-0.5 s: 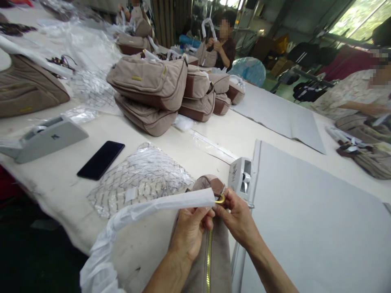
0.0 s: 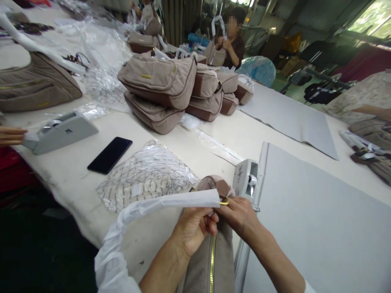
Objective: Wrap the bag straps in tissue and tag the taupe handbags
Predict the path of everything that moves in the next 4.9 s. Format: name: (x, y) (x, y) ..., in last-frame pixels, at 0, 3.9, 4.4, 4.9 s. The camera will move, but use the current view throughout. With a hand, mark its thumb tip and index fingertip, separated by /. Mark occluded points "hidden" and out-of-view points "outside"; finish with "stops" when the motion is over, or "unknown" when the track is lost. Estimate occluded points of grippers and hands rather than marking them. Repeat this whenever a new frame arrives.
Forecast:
taupe handbag with tissue-wrapped strap: (209, 251) (192, 231) stops

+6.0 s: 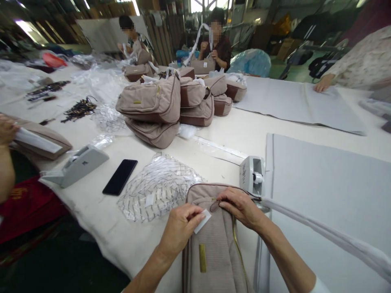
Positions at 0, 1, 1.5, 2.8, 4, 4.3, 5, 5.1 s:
taupe handbag with tissue-wrapped strap: (213, 247) (226, 243) (226, 242) (211, 241) (216, 238) (216, 241) (218, 272) (210, 274)
small white tissue piece: (202, 220) (218, 204) (217, 201) (207, 201) (205, 207) (205, 206) (218, 199) (218, 206)
left hand: (204, 214)/(207, 218) (221, 196)/(219, 190) (218, 200)/(216, 206) (206, 200)/(206, 204) (204, 208)/(207, 204) (211, 205)/(207, 212) (218, 200)/(215, 205) (220, 205)/(215, 210)
right hand: (221, 202)/(217, 203) (223, 199)/(218, 196) (221, 196)/(219, 195) (208, 200)/(208, 200) (210, 204)/(207, 204) (209, 206)/(207, 207) (249, 211)/(242, 188) (248, 222)/(242, 196)

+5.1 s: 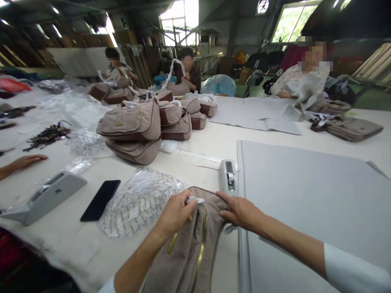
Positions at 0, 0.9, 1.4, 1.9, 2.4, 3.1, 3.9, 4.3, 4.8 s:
taupe handbag with tissue-wrapped strap: (189, 246) (191, 235) (190, 234) (190, 237) (186, 240) (183, 238) (183, 237) (181, 239) (184, 241)
small white tissue piece: (196, 200) (198, 203) (197, 203) (197, 204) (200, 209) (200, 213) (196, 207) stops
piece of clear tape: hidden hidden (236, 197) (233, 213) (205, 208) (202, 215) (223, 236) (204, 207) (198, 210)
left hand: (197, 199)/(194, 205) (200, 202)/(194, 211) (199, 202)/(193, 211) (198, 202)/(194, 211) (197, 213)/(200, 211) (196, 214)/(201, 214) (194, 208)/(195, 211) (193, 208)/(195, 212) (192, 206)/(191, 208)
right hand: (223, 212)/(217, 192) (239, 195)/(236, 195) (237, 196)/(240, 200) (233, 209)/(237, 217) (206, 208)/(208, 214) (202, 217)/(207, 222) (222, 232)/(224, 238) (208, 209)/(206, 204) (203, 216)/(198, 220)

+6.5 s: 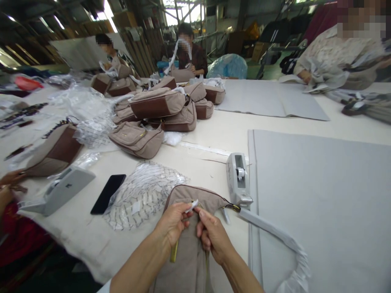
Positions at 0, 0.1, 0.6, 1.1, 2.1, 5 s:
taupe handbag with tissue-wrapped strap: (188, 251) (188, 252) (187, 256) (188, 255) (185, 249) (217, 214)
left hand: (193, 204)/(190, 204) (194, 204)/(191, 203) (195, 206)/(193, 204) (195, 205)/(192, 206) (195, 204)/(192, 213) unknown
right hand: (199, 212)/(192, 208) (203, 212)/(195, 209) (202, 242)/(200, 220) (208, 222)/(206, 216) (195, 208)/(190, 212) unknown

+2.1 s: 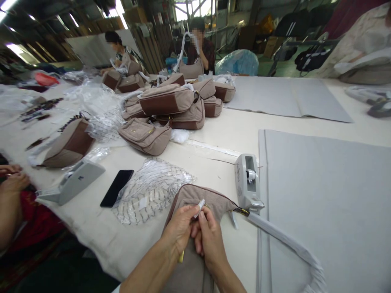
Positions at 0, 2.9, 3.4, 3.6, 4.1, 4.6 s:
taupe handbag with tissue-wrapped strap: (193, 251) (226, 217) (226, 217) (226, 217) (196, 237) (193, 242)
small white tissue piece: (200, 207) hidden hidden hidden (205, 213) (204, 213)

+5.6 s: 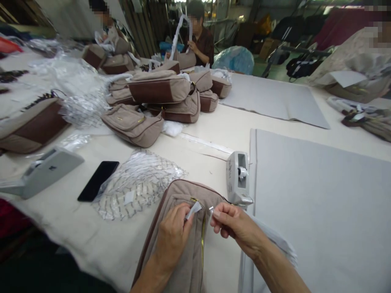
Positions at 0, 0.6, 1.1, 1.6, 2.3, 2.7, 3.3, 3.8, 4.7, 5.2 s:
taupe handbag with tissue-wrapped strap: (178, 244) (178, 241) (179, 238) (183, 239) (184, 238) (185, 235) (185, 234) (185, 234) (185, 237) (180, 237)
small white tissue piece: (194, 211) (195, 206) (195, 205) (192, 202) (192, 199) (192, 198) (196, 200) (196, 199) (194, 206) (193, 205)
piece of clear tape: (211, 212) (200, 199) (203, 199) (199, 195) (199, 194) (198, 193) hidden hidden (207, 196) (198, 200)
left hand: (191, 214)/(192, 213) (193, 209)/(193, 212) (194, 208)/(194, 213) (197, 204)/(193, 206) (195, 199)/(191, 196) (194, 199)/(193, 198) (192, 204)/(196, 202) (191, 204)/(197, 203) (196, 205)/(196, 209) (193, 207)/(196, 207)
right hand: (215, 210)/(218, 218) (201, 198)/(200, 196) (205, 200)/(208, 201) (200, 198)/(198, 188) (197, 196)/(197, 183) (199, 195)/(200, 183) (201, 199)/(194, 184) (199, 199)/(190, 186) (207, 195)/(206, 192) (198, 200)/(201, 210)

